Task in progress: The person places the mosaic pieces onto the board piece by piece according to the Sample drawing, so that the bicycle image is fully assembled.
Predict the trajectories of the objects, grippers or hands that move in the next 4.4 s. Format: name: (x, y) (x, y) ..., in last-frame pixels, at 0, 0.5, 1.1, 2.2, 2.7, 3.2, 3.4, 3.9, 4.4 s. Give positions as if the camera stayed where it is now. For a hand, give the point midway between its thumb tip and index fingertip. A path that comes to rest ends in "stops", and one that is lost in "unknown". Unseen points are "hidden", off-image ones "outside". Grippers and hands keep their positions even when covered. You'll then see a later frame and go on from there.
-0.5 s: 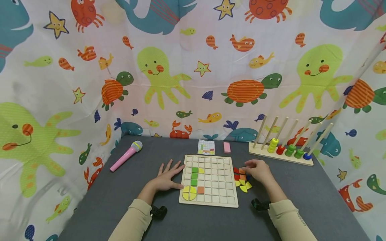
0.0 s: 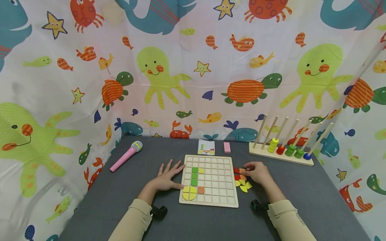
orange square tile: (242, 171) (243, 170) (239, 166) (225, 176) (218, 183) (211, 189) (209, 189) stops
right hand: (244, 169) (245, 170) (240, 165) (227, 175) (220, 181) (212, 186) (210, 187) (209, 189) (212, 185)

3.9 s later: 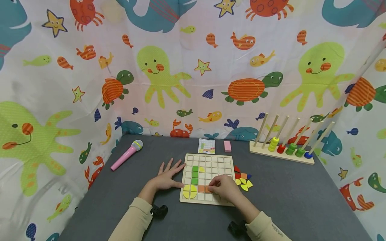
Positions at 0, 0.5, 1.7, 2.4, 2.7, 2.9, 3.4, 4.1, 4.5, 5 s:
orange square tile: (244, 175) (244, 175) (244, 175) (244, 177) (244, 175) (243, 173) (238, 170) (222, 179) (217, 187) (216, 190)
right hand: (209, 187) (212, 184) (241, 173) (244, 176) (245, 175) (244, 172) (239, 169) (224, 177) (218, 183) (216, 187)

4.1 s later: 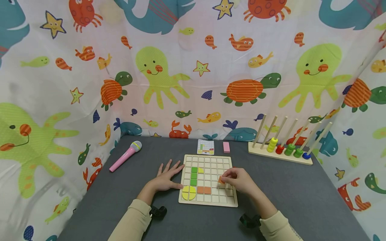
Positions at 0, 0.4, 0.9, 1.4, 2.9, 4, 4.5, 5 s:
orange square tile: (221, 180) (216, 187) (215, 191) stops
red quarter-circle tile: (236, 170) (236, 170) (236, 170) (236, 170) (236, 170) (234, 166) (227, 173) (222, 183)
right hand: (223, 178) (217, 184) (215, 188) (216, 188) (237, 170) (235, 166) (229, 170) (224, 178)

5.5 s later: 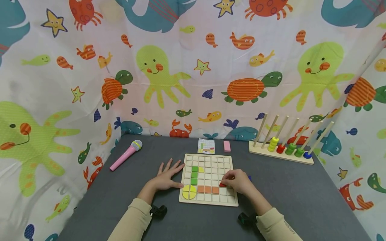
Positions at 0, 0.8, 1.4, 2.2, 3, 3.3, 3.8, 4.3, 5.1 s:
red quarter-circle tile: (237, 177) (237, 177) (237, 177) (238, 177) (235, 171) (230, 175) (229, 182) stops
right hand: (223, 181) (225, 176) (236, 172) (239, 176) (236, 169) (233, 173) (231, 179) (230, 182) (237, 179)

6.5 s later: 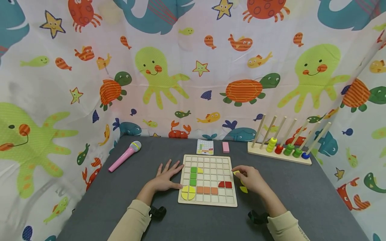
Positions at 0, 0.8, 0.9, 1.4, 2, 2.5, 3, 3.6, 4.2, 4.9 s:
yellow quarter-circle tile: (236, 173) (232, 173) (230, 174) (223, 189) stops
yellow quarter-circle tile: (244, 189) hidden hidden hidden hidden hidden hidden (244, 189) (243, 188) (241, 181)
right hand: (235, 171) (230, 173) (229, 175) (223, 185) (222, 189) (224, 186) (235, 182) (244, 189) (243, 189) (239, 181)

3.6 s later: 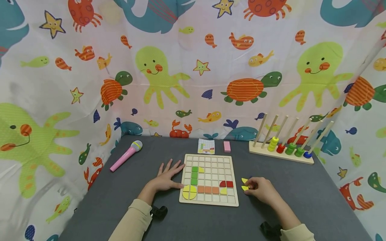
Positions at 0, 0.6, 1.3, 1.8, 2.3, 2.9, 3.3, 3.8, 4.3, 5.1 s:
yellow quarter-circle tile: (245, 188) (244, 188) (242, 181) (239, 177) (229, 183) (230, 191) stops
right hand: (246, 188) (245, 189) (240, 181) (236, 177) (229, 182) (230, 187) (230, 189) (234, 184) (247, 176) (250, 184)

